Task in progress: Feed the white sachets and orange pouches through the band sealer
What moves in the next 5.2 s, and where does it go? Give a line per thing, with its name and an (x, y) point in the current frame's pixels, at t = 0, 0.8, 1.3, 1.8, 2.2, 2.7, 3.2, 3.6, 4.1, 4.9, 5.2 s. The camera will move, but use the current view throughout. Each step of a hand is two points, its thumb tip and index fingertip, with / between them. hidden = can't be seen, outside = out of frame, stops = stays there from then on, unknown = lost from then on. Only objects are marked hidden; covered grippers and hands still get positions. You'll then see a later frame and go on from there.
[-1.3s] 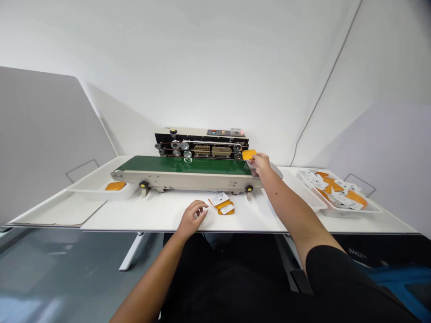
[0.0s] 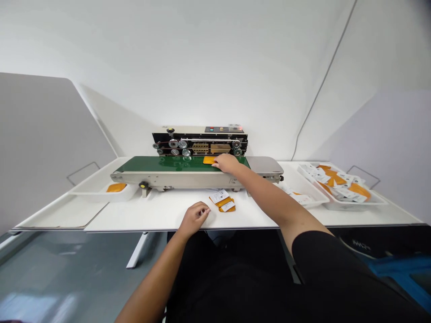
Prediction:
orange pouch: (210, 161) (196, 169) (247, 146) (240, 150) (226, 152) (207, 154) stops
white sachet: (219, 196) (219, 196) (219, 196) (219, 196) (219, 196) (219, 196) (220, 202) (221, 205) (216, 207) (214, 212) (214, 213)
left hand: (209, 210)/(210, 214) (208, 210)/(209, 215) (209, 210)/(210, 215) (208, 210)/(210, 215) (208, 210)/(209, 215) (209, 210)/(210, 215) (211, 209)/(211, 214) (211, 210)/(213, 213) (212, 212)/(213, 202) (208, 209)/(208, 202) (208, 209)/(208, 204)
right hand: (212, 165)/(216, 165) (199, 176)/(197, 174) (252, 148)/(256, 142) (241, 152)/(243, 149) (234, 151)/(240, 147) (215, 216)/(213, 201) (221, 213)/(217, 202) (222, 211)/(219, 207) (222, 207)/(217, 201) (221, 210)/(220, 205) (220, 210)/(219, 206)

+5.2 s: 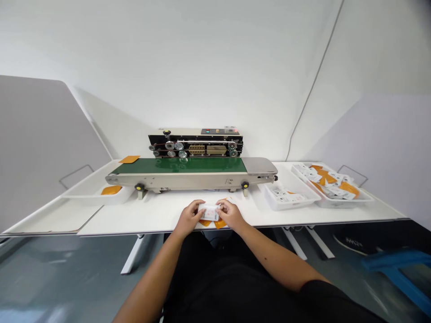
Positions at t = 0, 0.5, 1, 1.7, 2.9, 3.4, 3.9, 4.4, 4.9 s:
white sachet: (210, 213) (209, 213) (211, 209) (214, 203) (242, 147) (224, 150) (240, 152) (224, 153) (207, 152)
orange pouch: (205, 223) (205, 223) (205, 223) (205, 223) (205, 223) (205, 223) (205, 223) (205, 223) (207, 214)
right hand: (217, 211)/(215, 206) (218, 208)/(217, 205) outside (206, 215)/(200, 202) (244, 153)/(242, 149) (230, 155)/(228, 152) (244, 156)/(244, 153) (235, 153)/(236, 149) (210, 213)/(211, 202)

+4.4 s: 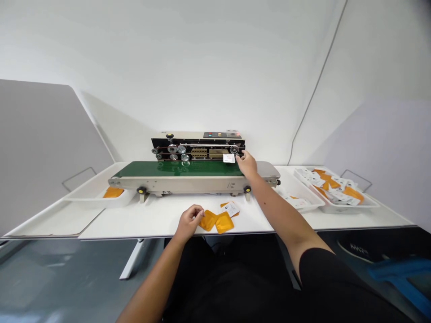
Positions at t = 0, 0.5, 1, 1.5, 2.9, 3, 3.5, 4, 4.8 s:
white sachet: (229, 158) (214, 158) (214, 158) (214, 158) (214, 158) (214, 158) hidden hidden hidden
orange pouch: (224, 223) (221, 224) (223, 221) (225, 227) (216, 207) stops
orange pouch: (208, 220) (210, 219) (216, 218) hidden (216, 218) stops
left hand: (203, 212)/(203, 214) (205, 212)/(205, 214) (218, 228)/(221, 212) (221, 239)/(226, 225) (210, 215)/(212, 205) stops
right hand: (237, 157)/(239, 153) (213, 217)/(213, 207) (224, 207)/(215, 200) (223, 206)/(217, 200) (220, 211)/(215, 197) (219, 212)/(214, 199) (219, 212)/(213, 203) stops

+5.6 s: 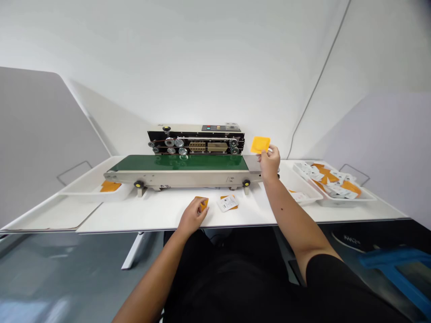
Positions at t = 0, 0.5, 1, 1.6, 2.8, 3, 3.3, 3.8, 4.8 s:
orange pouch: (261, 144) (246, 147) (233, 150) (173, 150) (173, 150) (173, 150) (173, 150) (173, 150) hidden
white sachet: (227, 204) (227, 204) (227, 204) (219, 203) (215, 208) (214, 210) (215, 209) (212, 210) (246, 150)
left hand: (207, 208)/(209, 201) (206, 208)/(208, 201) (206, 208)/(208, 202) (207, 208)/(209, 202) (212, 213)/(212, 203) (212, 213)/(213, 206) (210, 210)/(212, 210) (208, 210)/(210, 211) (206, 208)/(207, 210)
right hand: (263, 151)/(266, 146) (248, 151)/(248, 148) (237, 150)/(240, 148) (214, 203)/(212, 193) (218, 208)/(213, 199) (217, 212)/(211, 204) (215, 211)/(209, 207) (213, 211)/(211, 203) (244, 152)/(244, 149)

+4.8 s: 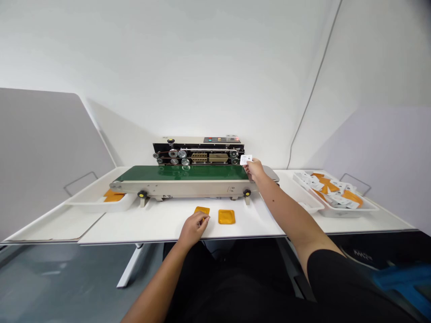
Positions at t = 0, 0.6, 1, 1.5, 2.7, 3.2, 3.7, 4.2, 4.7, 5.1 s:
white sachet: (246, 161) (228, 162) (216, 162) (216, 162) (216, 162) (216, 162) hidden hidden hidden hidden
orange pouch: (226, 216) (226, 216) hidden hidden hidden (225, 221) (221, 220) (220, 224) (211, 211) (210, 211)
left hand: (208, 218)/(209, 220) (208, 218)/(210, 220) (208, 218)/(210, 221) (210, 217)/(211, 220) (213, 222)/(214, 222) (214, 222)/(214, 222) (215, 227)/(216, 223) (215, 230)/(216, 223) (205, 215)/(208, 220) (203, 214)/(206, 213)
right hand: (245, 162)/(244, 160) (233, 161)/(235, 160) (214, 210)/(209, 203) (214, 216)/(217, 207) (215, 211)/(215, 211) (222, 201)/(218, 205) (226, 200)/(221, 202) (222, 203)/(217, 203) (217, 204)/(213, 204) (216, 211)/(213, 211)

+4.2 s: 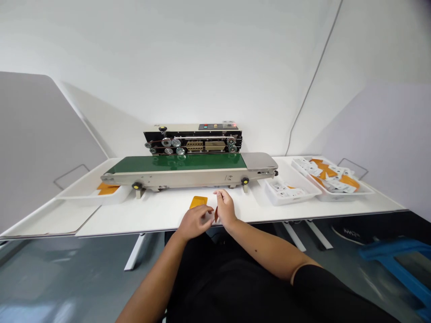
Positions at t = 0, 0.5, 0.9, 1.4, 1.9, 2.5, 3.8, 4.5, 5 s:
orange pouch: (216, 214) (207, 201) (205, 202) (208, 202) (209, 206) (210, 208) hidden (226, 152) (245, 141)
left hand: (212, 219)/(213, 212) (202, 205)/(205, 209) (200, 205)/(203, 203) (201, 206)/(205, 203) (202, 207)/(204, 201) (204, 206)/(204, 197) (205, 208)/(206, 203) stops
right hand: (219, 193)/(214, 193) (213, 194)/(210, 194) (212, 201)/(210, 201) (217, 199)/(214, 199) (214, 205)/(211, 199) (213, 204)/(208, 201) unknown

